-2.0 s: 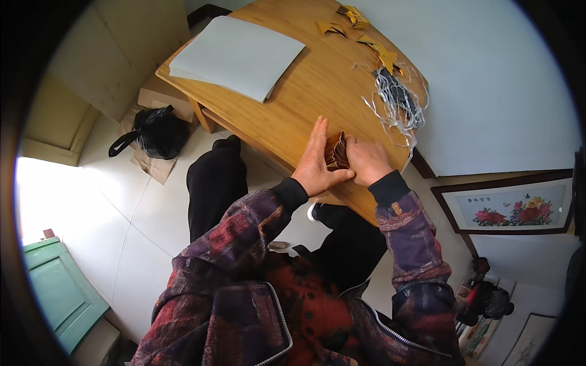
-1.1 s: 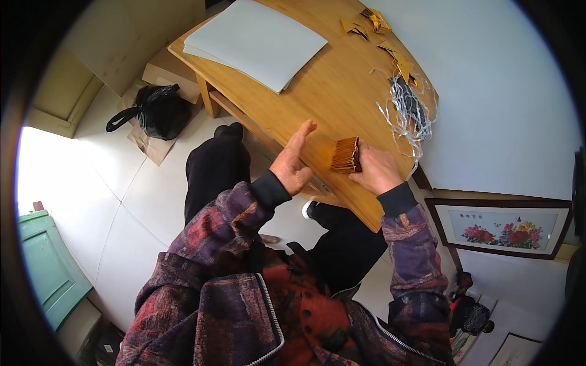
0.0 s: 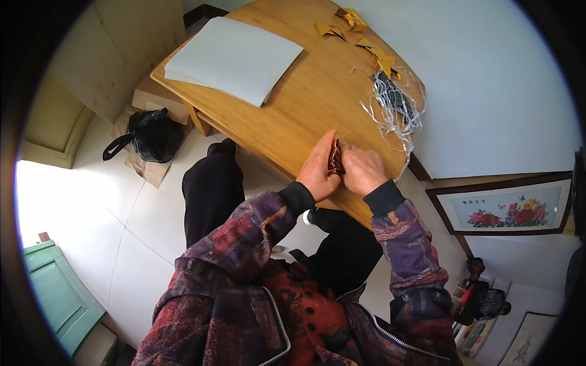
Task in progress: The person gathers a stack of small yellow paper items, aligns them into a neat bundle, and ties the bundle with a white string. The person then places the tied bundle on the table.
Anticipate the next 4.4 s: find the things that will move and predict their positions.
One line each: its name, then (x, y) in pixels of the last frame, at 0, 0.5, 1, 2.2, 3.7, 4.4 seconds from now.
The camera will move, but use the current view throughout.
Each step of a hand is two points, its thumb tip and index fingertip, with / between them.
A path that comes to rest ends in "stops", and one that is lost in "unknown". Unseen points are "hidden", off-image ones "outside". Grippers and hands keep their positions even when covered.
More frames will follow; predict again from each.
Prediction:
left hand: (337, 175)/(333, 133) (334, 171)/(332, 137) (333, 171)/(334, 139) (313, 167)/(316, 147) (312, 169)/(323, 144) (312, 166)/(322, 146)
right hand: (347, 166)/(345, 155) (348, 165)/(344, 156) (345, 166)/(340, 161) (335, 181)/(349, 161) (331, 172)/(348, 160) (330, 170)/(348, 161)

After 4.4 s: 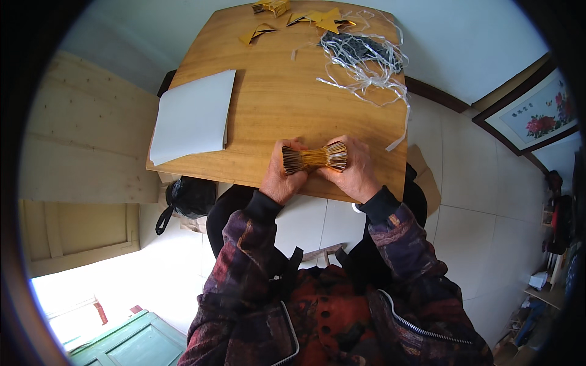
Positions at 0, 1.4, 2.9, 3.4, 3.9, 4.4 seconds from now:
stack of folded gold paper pieces: (315, 158) (319, 194) (327, 219) (322, 196) (300, 194) (311, 216)
tangled pile of white strings: (364, 62) (364, 62) (364, 62) (364, 62) (364, 62) (363, 90)
left hand: (301, 171)/(299, 149) (312, 221)/(303, 174) (318, 229)/(311, 201) (314, 198)/(316, 185) (285, 197)/(291, 178) (294, 223)/(304, 187)
right hand: (322, 165)/(333, 148) (325, 211)/(322, 191) (318, 236)/(314, 215) (313, 208)/(310, 197) (370, 105)/(376, 96) (330, 177)/(331, 174)

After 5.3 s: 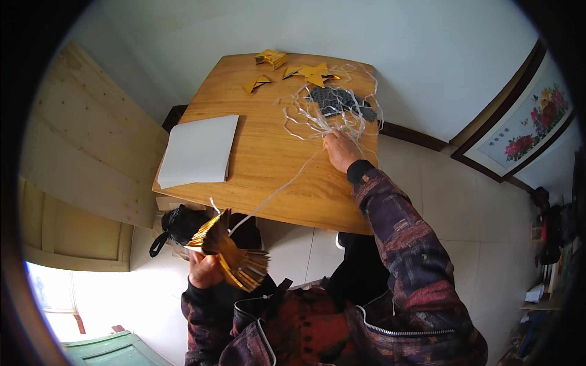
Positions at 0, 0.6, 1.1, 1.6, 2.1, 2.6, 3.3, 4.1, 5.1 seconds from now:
stack of folded gold paper pieces: (229, 252) (248, 266) (266, 214) (293, 215) (330, 266) (323, 291) (305, 279) (306, 284) (316, 278)
single white string: (273, 195) (232, 218) (294, 210) (311, 227) (310, 267) (305, 274) (308, 276) (306, 281) (304, 275)
left hand: (212, 259)/(218, 226) (230, 271)/(237, 238) (258, 212)/(262, 201) (290, 212)/(288, 204) (317, 281)/(316, 262) (314, 305)/(316, 265) (295, 280)/(303, 262) (298, 281)/(301, 265) (307, 287)/(305, 267)
right hand: (330, 148)/(328, 145) (272, 224)/(257, 216) (312, 210)/(315, 212) (324, 240)/(331, 238) (300, 245)/(306, 245) (301, 261)/(306, 263) (315, 267)/(316, 270) (318, 280)/(304, 273) (314, 275)/(308, 266)

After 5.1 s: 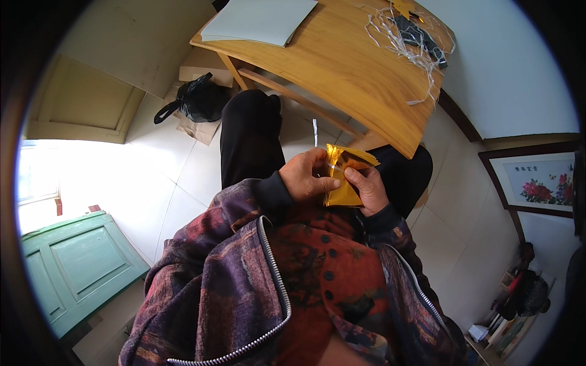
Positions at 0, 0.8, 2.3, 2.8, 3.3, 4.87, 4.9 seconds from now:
stack of folded gold paper pieces: (346, 176) (341, 183) (314, 123) (349, 84) (349, 81) (349, 94) (349, 94)
single white string: (335, 167) (326, 174) (330, 153) (314, 69) (327, 79) (349, 105) (349, 105)
left hand: (335, 181)/(337, 161) (310, 186)/(321, 179) (307, 111)/(306, 107) (346, 95)/(332, 84) (350, 86)/(345, 91) (321, 105)/(322, 107) (322, 104)/(322, 106)
right hand: (348, 170)/(341, 160) (347, 180)/(339, 167) (338, 165)/(335, 174) (365, 102)/(360, 112) (358, 93)/(361, 97) (357, 100)/(363, 97) (358, 100)/(363, 98)

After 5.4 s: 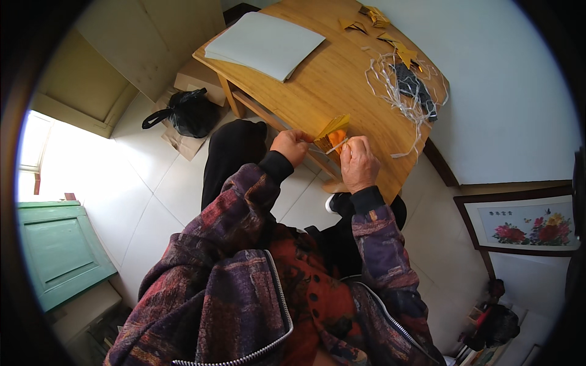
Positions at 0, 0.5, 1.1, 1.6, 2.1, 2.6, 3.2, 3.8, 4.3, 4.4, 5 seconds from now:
left hand: (303, 145)/(309, 140) (302, 150)/(311, 143) (299, 158)/(305, 154) (299, 134)/(297, 132) (309, 122)/(307, 129) (325, 134)/(318, 139) (328, 137)/(311, 137) (324, 136)/(309, 137) stops
right hand: (345, 146)/(350, 145) (341, 146)/(348, 145) (343, 148)/(347, 149) (343, 150)/(348, 151) (343, 151)/(347, 150) (342, 153)/(346, 151) (337, 152)/(342, 154) (377, 141)/(368, 152) (378, 140)/(369, 151) (377, 140)/(368, 151) (368, 137)/(363, 149)

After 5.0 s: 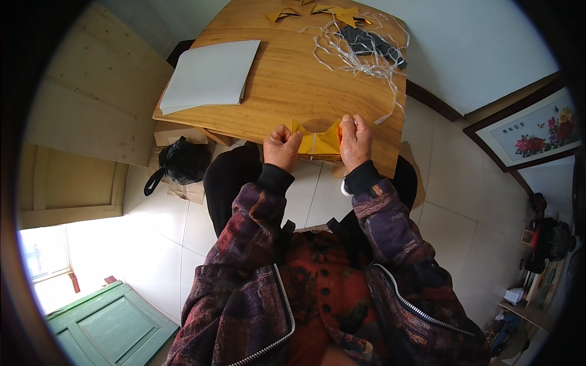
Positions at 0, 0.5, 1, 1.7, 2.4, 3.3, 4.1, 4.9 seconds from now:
single white string: (314, 141) (313, 142) (312, 142) (314, 148) (316, 148) (309, 153) (319, 148) (316, 148)
left hand: (300, 131)/(289, 145) (302, 134)/(290, 146) (299, 137)/(288, 146) (301, 136)/(290, 146) (303, 140)/(292, 149) (275, 158)/(278, 161) (288, 137)/(288, 142) (275, 132)/(279, 141)
right hand: (343, 116)/(344, 130) (372, 120)/(365, 132) (347, 133)/(353, 141) (320, 138)/(328, 140) stops

